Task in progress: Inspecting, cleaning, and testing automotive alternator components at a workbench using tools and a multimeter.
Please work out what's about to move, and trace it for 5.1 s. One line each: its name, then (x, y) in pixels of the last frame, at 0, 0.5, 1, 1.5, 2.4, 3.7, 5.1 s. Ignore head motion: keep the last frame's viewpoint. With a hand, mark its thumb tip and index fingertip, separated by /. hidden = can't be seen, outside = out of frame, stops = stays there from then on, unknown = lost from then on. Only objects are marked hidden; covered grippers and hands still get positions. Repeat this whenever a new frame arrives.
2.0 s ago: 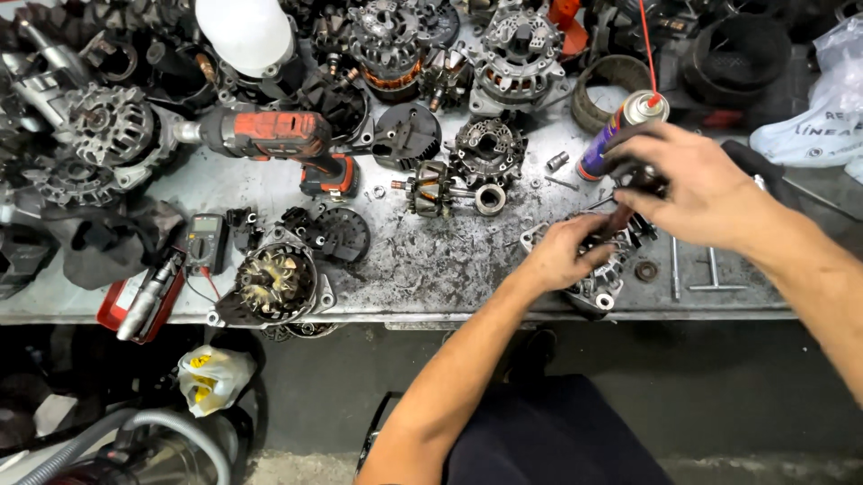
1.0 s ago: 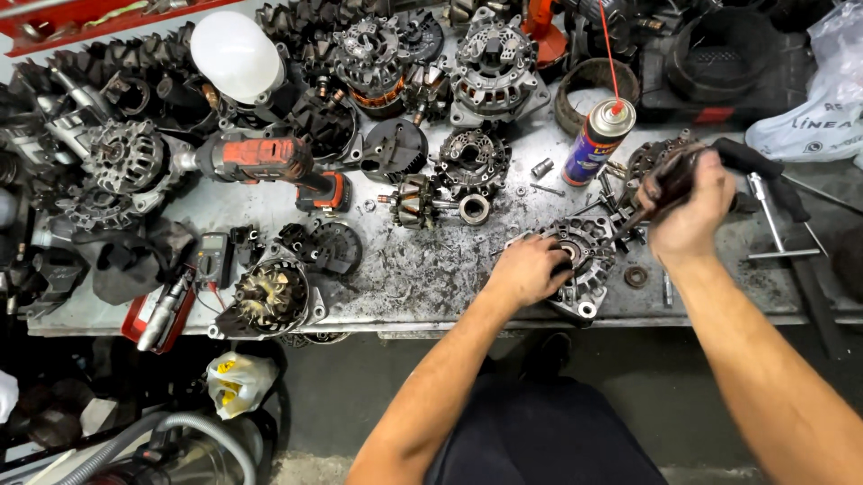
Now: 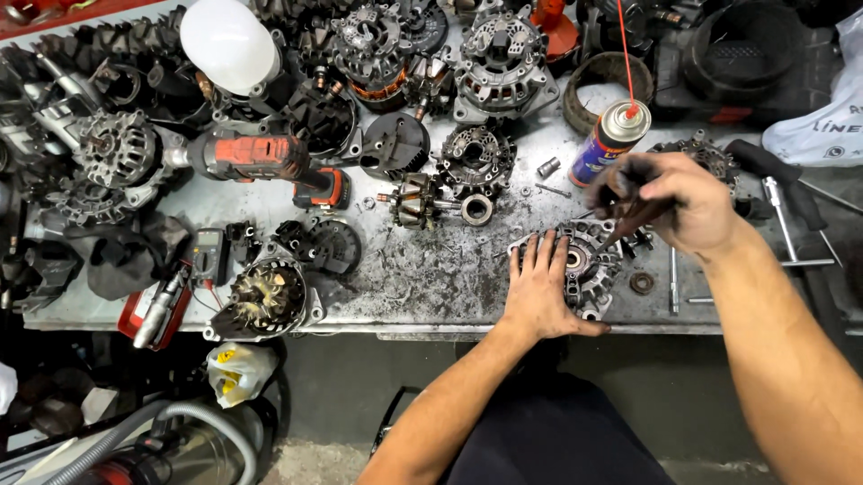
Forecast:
large screwdriver with brown handle: (634, 220) (614, 210) (626, 220) (625, 225) (638, 227) (647, 224) (659, 196)
silver alternator front housing: (577, 267) (574, 263) (570, 269) (565, 273) (563, 279) (565, 267) (583, 263)
left hand: (602, 332)/(560, 235) (600, 333)/(561, 238) (559, 338)/(564, 236) (596, 260)/(600, 247) (607, 267)/(599, 245) (572, 332)/(557, 244) (615, 263)/(590, 233)
right hand: (653, 191)/(619, 188) (640, 161)/(619, 196) (642, 183)/(644, 171) (645, 235)/(644, 193) (657, 210)/(673, 201) (686, 187)/(714, 193) (621, 210)/(651, 159)

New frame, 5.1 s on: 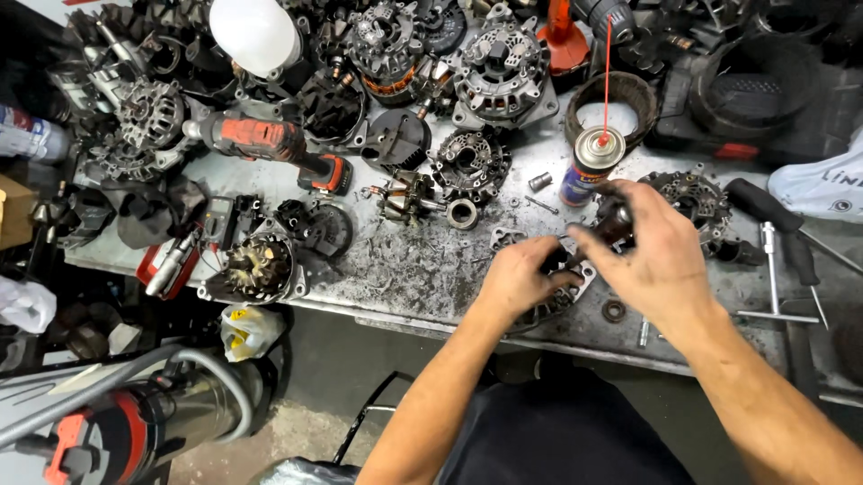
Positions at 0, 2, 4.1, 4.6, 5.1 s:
large screwdriver with brown handle: (607, 226) (768, 406) hidden hidden hidden
silver alternator front housing: (546, 280) (446, 249) (407, 271) stops
metal bearing retainer plate: (514, 281) (514, 281) (521, 266) (340, 281) (181, 383)
left hand: (576, 285)/(558, 252) (445, 302)/(423, 265) (541, 289)/(516, 259) (322, 291)/(346, 256) (165, 385)/(185, 357)
right hand: (569, 235)/(604, 189) (860, 322)/(839, 311) (789, 206)/(828, 201) unknown

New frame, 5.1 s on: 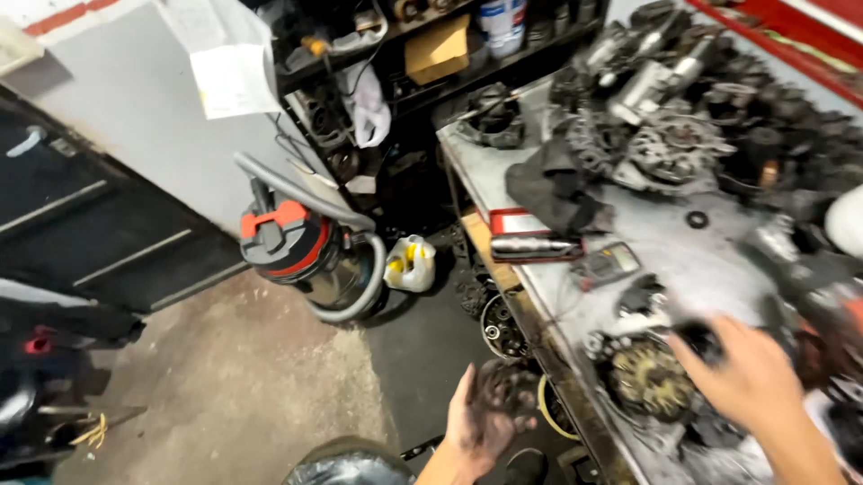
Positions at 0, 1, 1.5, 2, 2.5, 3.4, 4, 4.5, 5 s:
metal bearing retainer plate: (502, 395) (535, 389) outside hidden hidden hidden hidden hidden hidden
dark grey rag: (556, 186) hidden hidden outside outside outside outside outside outside
left hand: (472, 364)/(508, 363) (502, 335)/(555, 335) outside outside outside outside outside outside outside

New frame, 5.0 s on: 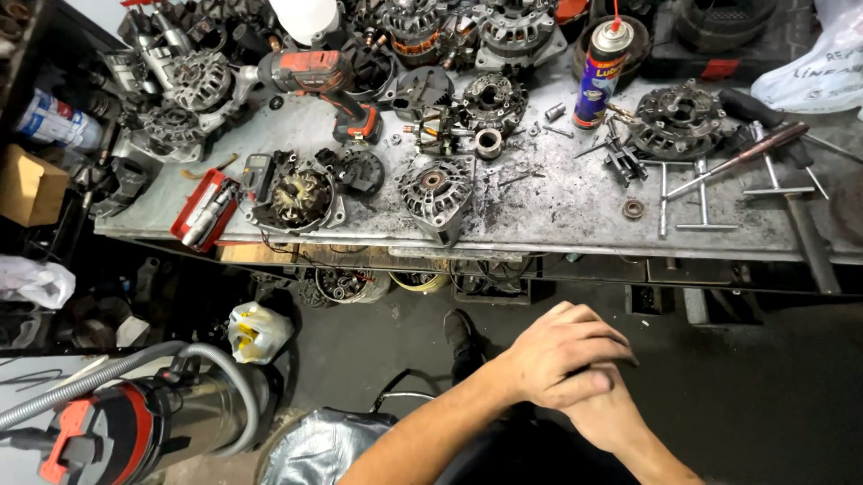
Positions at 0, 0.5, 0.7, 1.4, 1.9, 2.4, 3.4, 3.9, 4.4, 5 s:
metal bearing retainer plate: hidden hidden (502, 320) hidden hidden hidden (508, 291) hidden hidden (528, 325)
dark grey rag: (604, 359) (624, 363) (660, 337) (550, 344) (571, 356) (562, 343) (598, 331) (569, 327) (560, 327) (588, 336)
left hand: (609, 384)/(627, 357) (506, 320)/(539, 304) (441, 285)/(492, 282) (526, 312)/(549, 330) (544, 311)/(552, 320) (533, 292)/(550, 304) (480, 272)/(497, 266) (488, 280)/(531, 272) (476, 298)/(529, 270) (471, 295)/(530, 281)
right hand: (555, 385)/(554, 379) (616, 398)/(655, 360) (646, 365)/(660, 345) (584, 364)/(553, 329) (588, 354)/(581, 330) (582, 340)/(565, 321) (618, 367)/(590, 303) (559, 334)/(560, 300) (541, 339)/(549, 332) (586, 317)/(602, 328)

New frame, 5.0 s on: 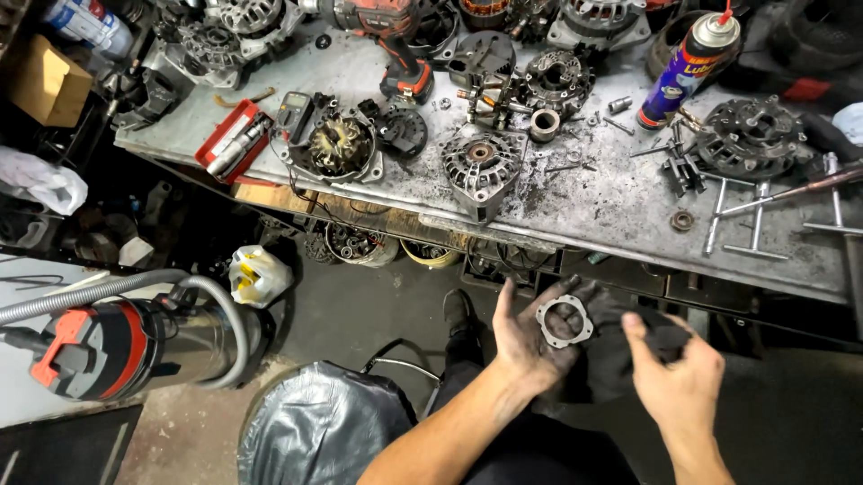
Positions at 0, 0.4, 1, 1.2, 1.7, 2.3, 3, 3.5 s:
metal bearing retainer plate: (564, 321) hidden hidden hidden (556, 316) (486, 318) hidden hidden
dark grey rag: (627, 344) (604, 326) (568, 335) (569, 336) (543, 369) (621, 386) (473, 291) (535, 264)
left hand: (509, 279)/(573, 277) (537, 290)/(587, 280) (552, 295)/(581, 282) (550, 297)/(572, 279) (508, 272)/(562, 265) (458, 260)/(536, 253) (454, 258)/(473, 264) (326, 91)/(306, 74)
right hand: (630, 324)/(644, 338) (574, 378)/(560, 318) (586, 372)/(583, 303) (579, 379)/(595, 313) (556, 415)/(547, 333) (621, 400)/(614, 357) (491, 329)/(475, 282) (544, 270)/(532, 260)

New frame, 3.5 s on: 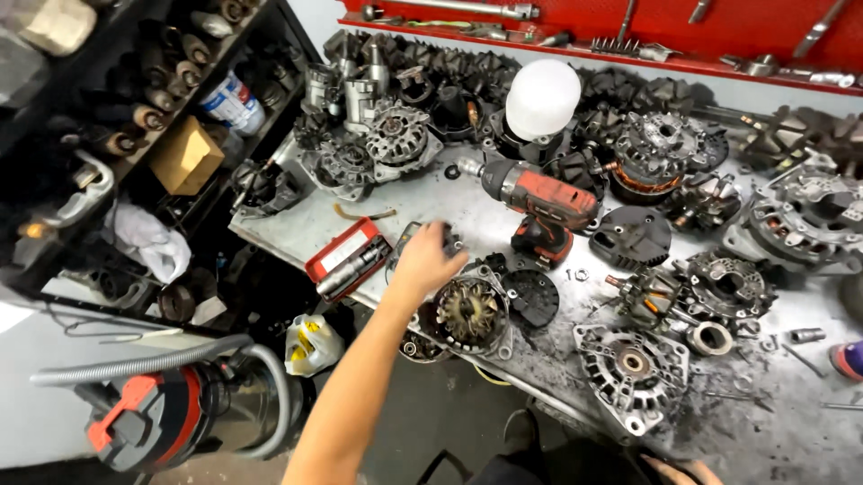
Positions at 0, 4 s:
right hand: (659, 479)/(645, 461) outside

